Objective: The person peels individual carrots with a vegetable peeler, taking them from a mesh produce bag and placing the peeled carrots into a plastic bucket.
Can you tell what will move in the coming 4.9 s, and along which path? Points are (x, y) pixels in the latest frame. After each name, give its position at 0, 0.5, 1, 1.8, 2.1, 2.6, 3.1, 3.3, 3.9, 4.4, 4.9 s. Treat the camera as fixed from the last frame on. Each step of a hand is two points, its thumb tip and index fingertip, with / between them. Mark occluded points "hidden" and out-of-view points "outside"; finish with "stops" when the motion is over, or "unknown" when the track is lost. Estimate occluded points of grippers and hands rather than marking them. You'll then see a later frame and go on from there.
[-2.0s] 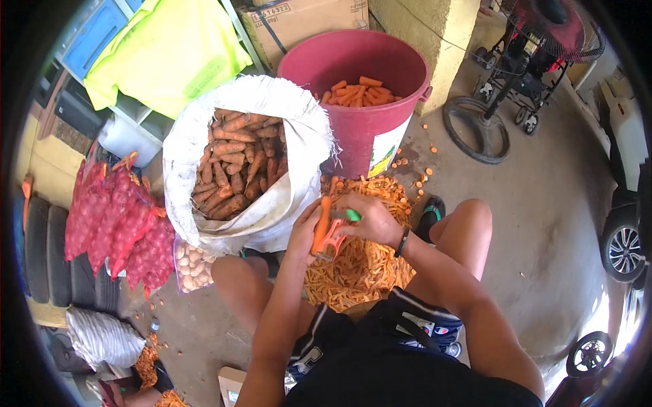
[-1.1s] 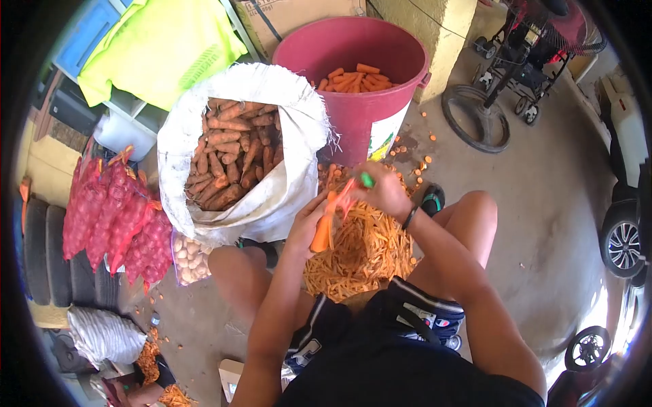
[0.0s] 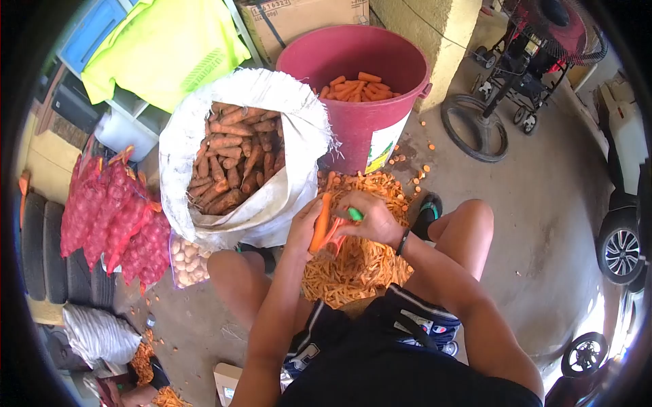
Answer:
orange Y-shaped peeler: (332, 237) (341, 207) (355, 184) (344, 229) (345, 231) (369, 237) (358, 217) (350, 221) (347, 228) (367, 253) (358, 250)
green-handled knife: (354, 214) (364, 191) (383, 169) (355, 210) (352, 213) (367, 215) (366, 194) (355, 199) (349, 207) (358, 232) (345, 226)
tapered carrot: (321, 223) (324, 229) (326, 227) (324, 219) (326, 219) (332, 215) (328, 207) (327, 205) (328, 209) (326, 150) hidden
left hand: (320, 201)/(330, 196) (320, 205)/(329, 201) (324, 205)/(336, 203) (341, 214)/(339, 212) (344, 216)/(339, 210) (313, 206)/(312, 196) (335, 207)/(336, 197) (337, 205)/(334, 196) (338, 213)/(335, 203) (314, 141)/(322, 140) (282, 125)/(283, 132)
right hand: (338, 231)/(342, 206) (346, 207)/(355, 184) (360, 185)/(371, 167) (351, 214)/(353, 205) (353, 217)/(354, 207) (366, 223)/(372, 215) (360, 201)/(368, 196) (353, 205)/(359, 198) (350, 208)/(353, 205) (362, 241)/(370, 235) (350, 234)/(354, 228)

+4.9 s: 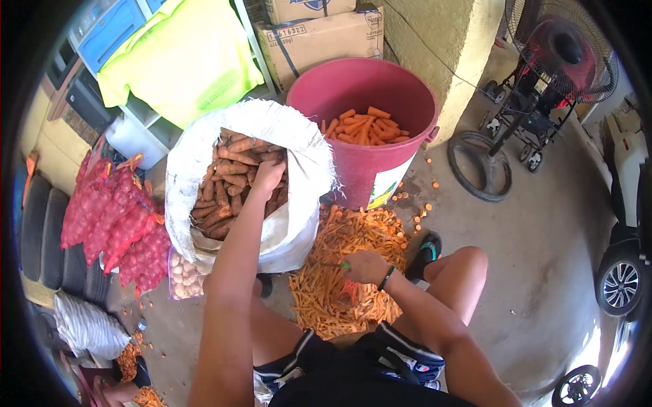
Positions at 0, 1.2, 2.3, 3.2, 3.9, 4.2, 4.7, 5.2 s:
orange Y-shaped peeler: (351, 289) (326, 272) (347, 235) (349, 227) (333, 269) (335, 260) (330, 277) (342, 248)
green-handled knife: (341, 266) (350, 251) (374, 222) (380, 217) (356, 254) (363, 247) (352, 261) (368, 235)
thick carrot: hidden (320, 257) (322, 270) (320, 271) (318, 265) (315, 264) (320, 268) (319, 274)
left hand: (288, 160)/(288, 167) (315, 243)/(327, 234) (320, 252)/(329, 243) (318, 252)/(328, 244) (317, 247)/(326, 237) (315, 246)/(325, 236) (318, 247)/(327, 239) (320, 253)/(329, 246)
right hand: (345, 274)/(350, 267) (334, 269)/(339, 246) (354, 233)/(364, 213) (361, 225)/(371, 206) (339, 265)/(343, 244) (341, 260)/(349, 237) (336, 274)/(340, 252) (349, 248)/(358, 225)

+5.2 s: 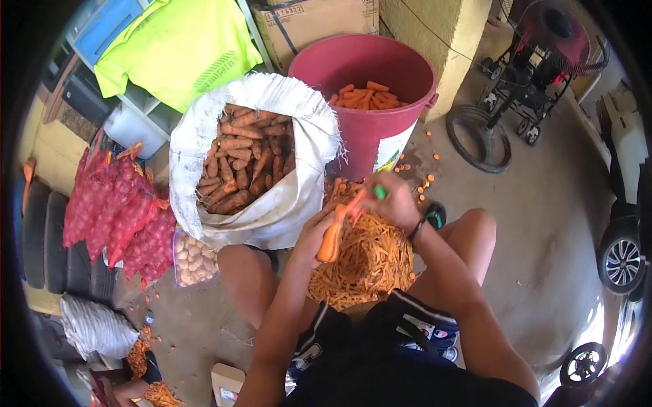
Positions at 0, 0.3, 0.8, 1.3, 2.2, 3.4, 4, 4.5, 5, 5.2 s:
orange Y-shaped peeler: (352, 207) (342, 238) (355, 232) (354, 231) (349, 237) (372, 243) (382, 244) (381, 236) (359, 236) (351, 228)
green-handled knife: (378, 192) (364, 222) (361, 211) (358, 213) (357, 216) (367, 217) (374, 223) (373, 213) (361, 210) (359, 201)
thick carrot: (331, 236) (328, 230) (330, 232) (336, 220) (335, 213) (334, 234) (378, 44) hidden hidden hidden
small slender carrot: hidden hidden hidden hidden hidden hidden hidden hidden (291, 188) (303, 203)
left hand: (331, 214)/(339, 208) (328, 206)/(337, 202) (337, 217)/(338, 216) (342, 220)/(341, 216) (341, 216)/(338, 206) (342, 225)/(342, 224) (277, 114)/(275, 114) (267, 155)/(265, 146) (285, 196)/(283, 177) (299, 199)/(303, 186)
right hand: (360, 207)/(368, 183) (348, 234)/(352, 210) (361, 219)/(361, 209) (360, 218)/(363, 213) (355, 222)/(357, 215) (372, 226)/(377, 220) (379, 232)/(380, 226) (375, 222)/(380, 215) (356, 223)/(358, 211) (353, 211)/(356, 199)

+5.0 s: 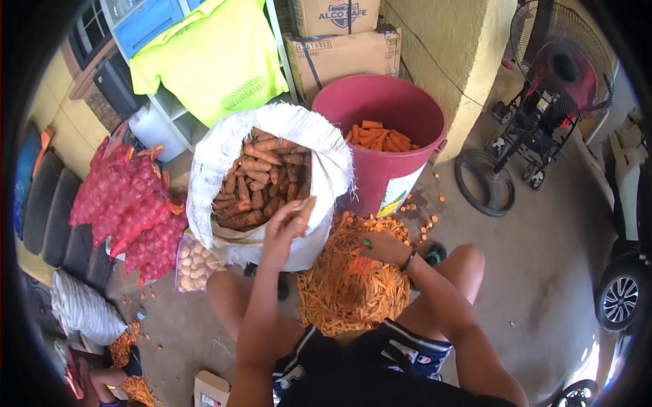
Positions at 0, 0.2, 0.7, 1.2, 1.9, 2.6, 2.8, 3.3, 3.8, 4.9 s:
orange Y-shaped peeler: (361, 266) (355, 257) (348, 255) (341, 246) (368, 217) (362, 219) (346, 249) (358, 228) (361, 224) (360, 223)
green-handled knife: (365, 242) (365, 234) (353, 234) (363, 229) (396, 208) (389, 209) (366, 233) (382, 217) (389, 212) (386, 213)
small slender carrot: (305, 215) (314, 229) (335, 232) (334, 241) (341, 250) (337, 251) (336, 246) (336, 253) stops
left hand: (299, 221)/(299, 204) (311, 226)/(316, 214) (337, 235)/(335, 231) (331, 229)/(337, 224) (340, 234)/(348, 232) (337, 235)/(343, 234) (335, 229)/(342, 228) (336, 237)/(343, 238) (334, 233)/(340, 234) (333, 236)/(343, 239)
right hand: (359, 254)/(362, 243) (358, 242)/(362, 232) (349, 242)/(354, 233) (351, 244)/(353, 224) (374, 221)/(383, 205) (369, 222)/(378, 207) (351, 243)/(357, 221) (365, 227)/(374, 210) (368, 226)/(377, 211) (370, 221)/(381, 205)

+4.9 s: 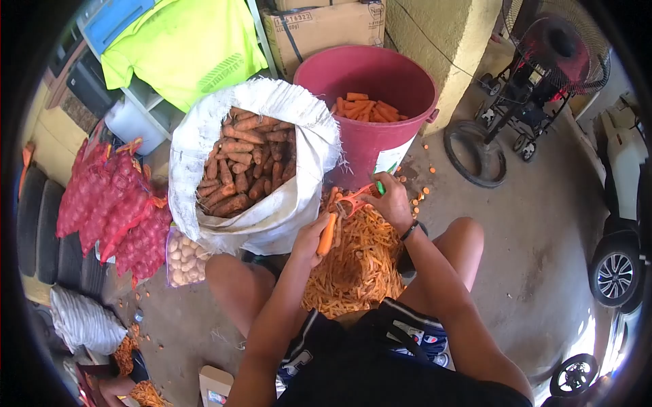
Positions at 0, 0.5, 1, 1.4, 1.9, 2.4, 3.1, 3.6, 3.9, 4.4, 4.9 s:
orange Y-shaped peeler: (352, 199) (341, 228) (339, 235) (363, 224) (342, 250) (353, 237) (345, 243) (359, 265) (357, 265) (363, 265) (357, 264)
green-handled knife: (379, 187) (365, 209) (361, 217) (371, 209) (344, 232) (356, 215) (350, 224) (352, 244) stops
small slender carrot: (327, 234) (325, 231) (328, 233) (326, 243) (329, 229) (326, 222) (337, 219) (327, 198) (357, 53) hidden hidden
left hand: (324, 215)/(335, 218) (323, 213)/(332, 215) (325, 213)/(332, 215) (330, 229)/(333, 230) (332, 234)/(334, 235) (323, 222)/(324, 217) (338, 219)/(335, 222) (332, 189)/(333, 197) (284, 114)/(285, 117) (277, 148)/(272, 146) (250, 120)/(251, 119)
right hand: (363, 197)/(374, 179) (347, 225)/(352, 202) (344, 230)/(350, 209) (368, 210)/(368, 201) (344, 236)/(345, 227) (356, 223)/(361, 217) (346, 227)/(352, 223) (353, 253)/(362, 250) (353, 253)/(361, 249) (358, 252)/(362, 247) (353, 253)/(360, 247)

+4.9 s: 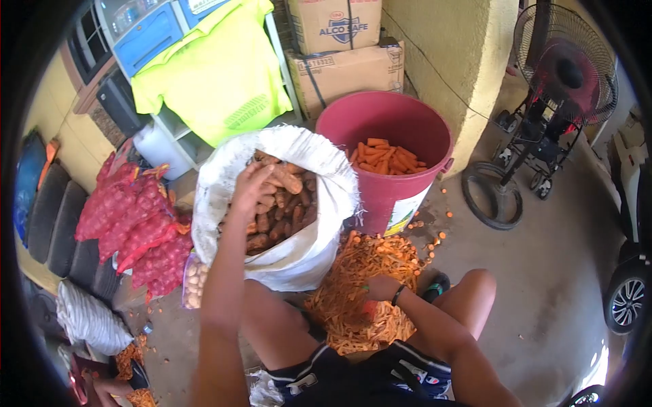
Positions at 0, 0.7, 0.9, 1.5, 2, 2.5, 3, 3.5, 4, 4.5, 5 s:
orange Y-shaped peeler: (368, 307) (364, 290) (362, 290) (353, 287) (374, 248) (358, 272) (347, 289) (360, 267) (368, 254) (365, 263) (347, 290)
green-handled knife: (363, 287) (373, 271) (370, 272) (373, 266) (402, 238) (382, 258) (370, 271) (384, 254) (396, 244) (392, 253) (370, 274)
short stubby carrot: (285, 179) (352, 267) (350, 268) (335, 277) (342, 284) (339, 280) (340, 281) (340, 288) (340, 285) stops
left hand: (273, 170)/(274, 168) (358, 272)/(353, 270) (355, 273)/(351, 270) (334, 263)/(342, 256) (342, 271)/(352, 266) (339, 265)/(348, 262) stops
right hand: (365, 297)/(373, 291) (367, 277)/(373, 270) (366, 278)/(368, 269) (361, 282)/(363, 261) (381, 250)/(388, 233) (363, 268)/(370, 249) (353, 283)/(358, 263) (367, 265)/(375, 248) (374, 253)/(385, 239) (370, 263)/(381, 246) (353, 285)/(358, 265)

